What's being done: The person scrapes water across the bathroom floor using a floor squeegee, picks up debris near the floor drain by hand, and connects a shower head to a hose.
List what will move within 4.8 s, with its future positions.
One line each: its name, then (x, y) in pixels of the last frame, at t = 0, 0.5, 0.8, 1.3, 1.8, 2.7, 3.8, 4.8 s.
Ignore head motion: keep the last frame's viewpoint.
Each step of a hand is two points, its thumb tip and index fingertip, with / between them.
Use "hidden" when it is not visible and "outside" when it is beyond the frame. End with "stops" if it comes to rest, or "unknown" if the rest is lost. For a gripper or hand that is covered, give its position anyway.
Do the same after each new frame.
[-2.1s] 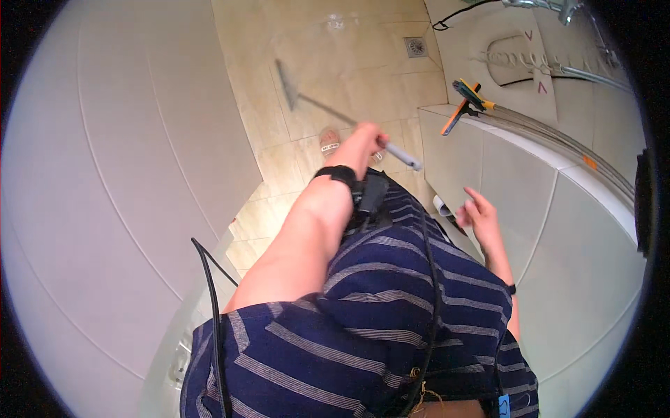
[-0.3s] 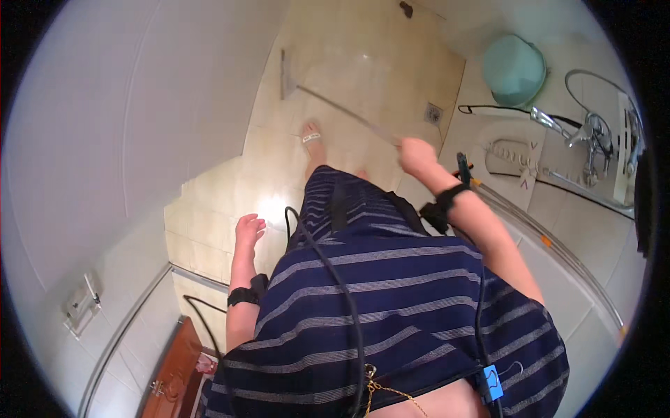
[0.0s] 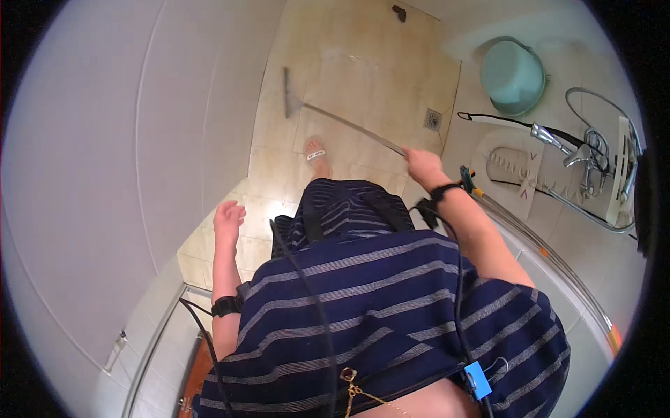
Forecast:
grey long-handled floor squeegee: (351, 125) (374, 91) (338, 64) (423, 67) (358, 14) outside outside outside
left hand: (235, 206)/(236, 200) (127, 90)/(129, 81) unknown
right hand: (412, 158)/(406, 152) (425, 154)/(417, 135) (385, 93)/(376, 88) (467, 132)/(461, 119) (405, 46)/(396, 41) outside outside (372, 10)/(367, 8)

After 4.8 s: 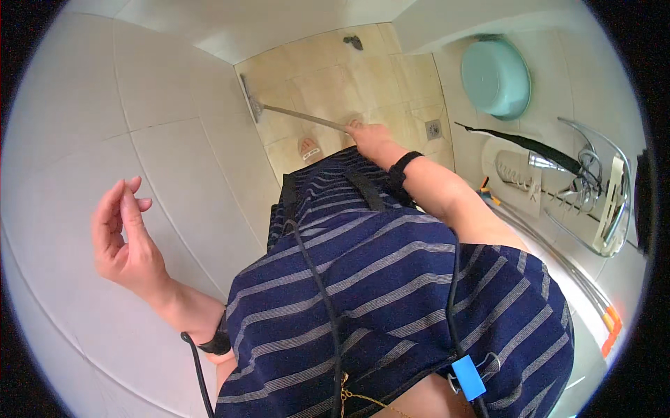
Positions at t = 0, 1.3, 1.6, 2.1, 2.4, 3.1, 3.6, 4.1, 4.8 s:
grey long-handled floor squeegee: (304, 116) (439, 152) (440, 142) (432, 119) (420, 94) (404, 106) (404, 66) (434, 133) (443, 161)
left hand: (127, 193)/(121, 178) outside unknown
right hand: (361, 134)/(354, 129) (466, 205)/(465, 205) (460, 200)/(460, 198) (463, 185)/(460, 184) (454, 158)/(452, 156) (416, 168)/(418, 148) (416, 116)/(415, 102) (437, 192)/(438, 180) (441, 206)/(442, 201)

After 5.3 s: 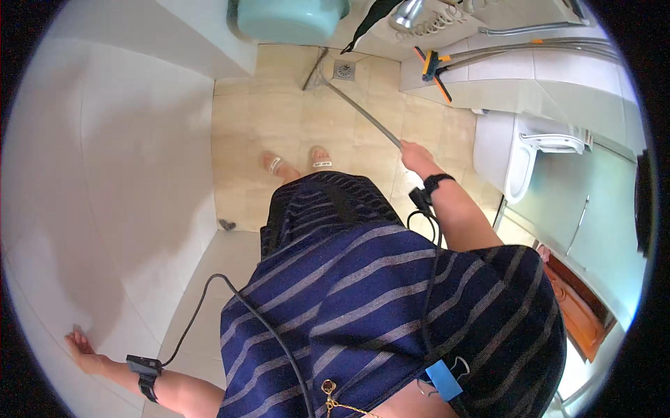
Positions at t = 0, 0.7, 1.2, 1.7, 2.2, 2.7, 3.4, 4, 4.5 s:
grey long-handled floor squeegee: (362, 111) (361, 100) (363, 128) (392, 124) (292, 147) (337, 125) (388, 129) (398, 131) (417, 157)
left hand: (67, 337)/(68, 329) (66, 333)/(66, 326) (63, 330)/(65, 324) (62, 327)/(64, 321) (61, 327)/(62, 322) (63, 330)/(63, 324) (63, 327)/(66, 321) (139, 216)/(143, 217) (209, 193)/(212, 199)
right hand: (404, 146)/(401, 141) (405, 125)/(405, 128) (406, 165)/(405, 165) (439, 152)/(439, 151) (357, 156)/(350, 147) (394, 144)/(397, 143) (419, 165)/(421, 172) (420, 169)/(419, 178) (437, 213)/(439, 212)

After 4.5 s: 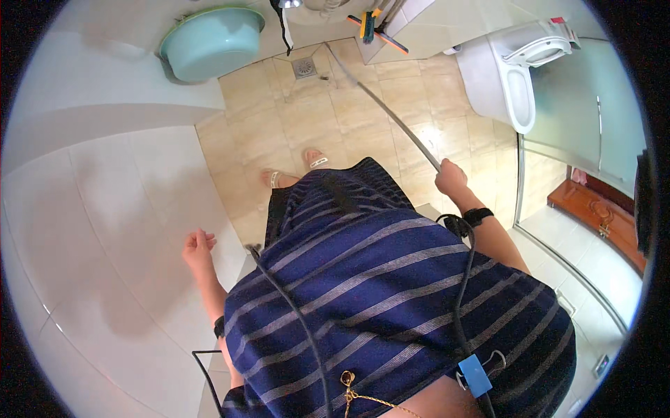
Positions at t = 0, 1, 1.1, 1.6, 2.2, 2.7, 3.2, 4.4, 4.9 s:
grey long-handled floor squeegee: (395, 118) (372, 101) (366, 110) (358, 132) (343, 135) (327, 127) (333, 111) (336, 130) (335, 126)
left hand: (199, 226)/(204, 230) (191, 193)/(195, 196) (188, 188)/(192, 191) (178, 177)/(181, 179) (170, 168)/(174, 171) (175, 169)/(179, 171) (176, 171)/(179, 173) (184, 172)/(186, 174) (184, 170)/(186, 173)
right hand: (440, 169)/(442, 168) (402, 153)/(396, 137) (397, 158)/(390, 140) (378, 185)/(375, 169) (359, 191)/(361, 175) (334, 171)/(336, 163) (344, 153)/(342, 146) (360, 183)/(359, 162) (363, 183)/(358, 157)

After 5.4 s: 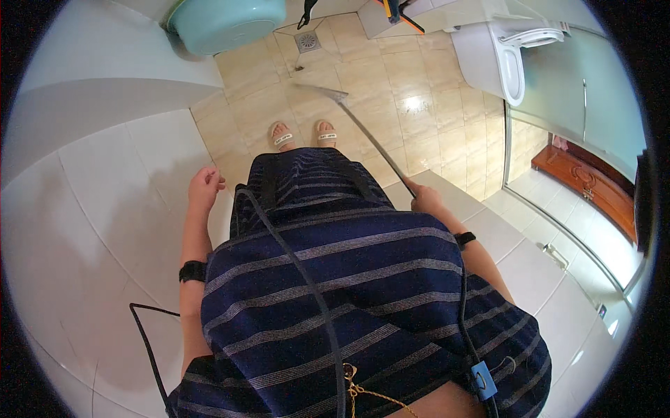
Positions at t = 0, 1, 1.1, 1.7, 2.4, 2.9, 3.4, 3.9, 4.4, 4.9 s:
grey long-handled floor squeegee: (373, 139) (378, 129) (374, 126) (371, 132) (384, 135) (405, 115) (365, 113) (368, 107) (369, 103) (369, 101)
small dark clump of hair debris: (298, 69) (298, 69) (298, 69) (298, 69) (298, 69) (298, 69) (298, 69) (309, 56) (295, 59) (298, 57)
left hand: (217, 169)/(217, 170) (231, 163)/(230, 161) (233, 161)/(231, 160) (223, 175)/(223, 175) (238, 152)/(238, 152) (284, 98)/(280, 94) (287, 65)/(287, 56) (298, 60)/(295, 58) (282, 65)/(278, 61) (289, 63)/(287, 60)
right hand: (418, 197)/(404, 172) (413, 185)/(401, 160) (410, 182)/(398, 158) (391, 178)/(388, 159) (406, 190)/(405, 172) (376, 142)/(377, 145) (318, 127)/(316, 129) (320, 113)/(319, 114) stops

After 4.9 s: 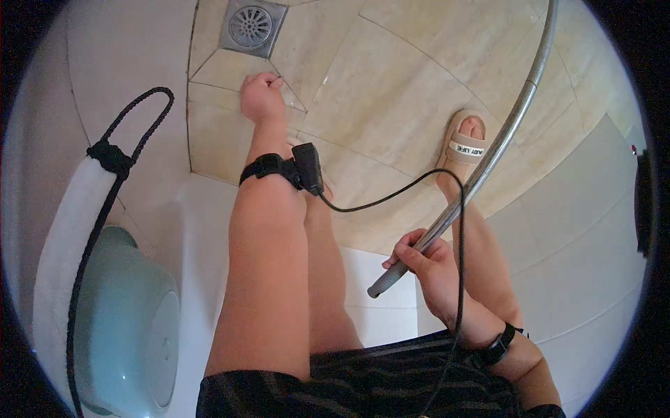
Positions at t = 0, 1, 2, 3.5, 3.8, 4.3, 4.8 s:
grey long-handled floor squeegee: (518, 110) (521, 108) (524, 106) (608, 242) (605, 267) (468, 303) (472, 357)
small dark clump of hair debris: (270, 84) (279, 63) (250, 90) (221, 334) outside outside outside
left hand: (279, 79)/(271, 77) (289, 62)/(280, 59) (261, 85)/(253, 87) (239, 269)/(238, 264) (240, 384)/(237, 380) outside outside
right hand: (401, 244)/(402, 245) (399, 248)/(399, 247) (400, 248)/(401, 246) (545, 327)/(546, 298) (555, 370)/(567, 351) (498, 351)/(502, 335) (492, 376)/(495, 361)

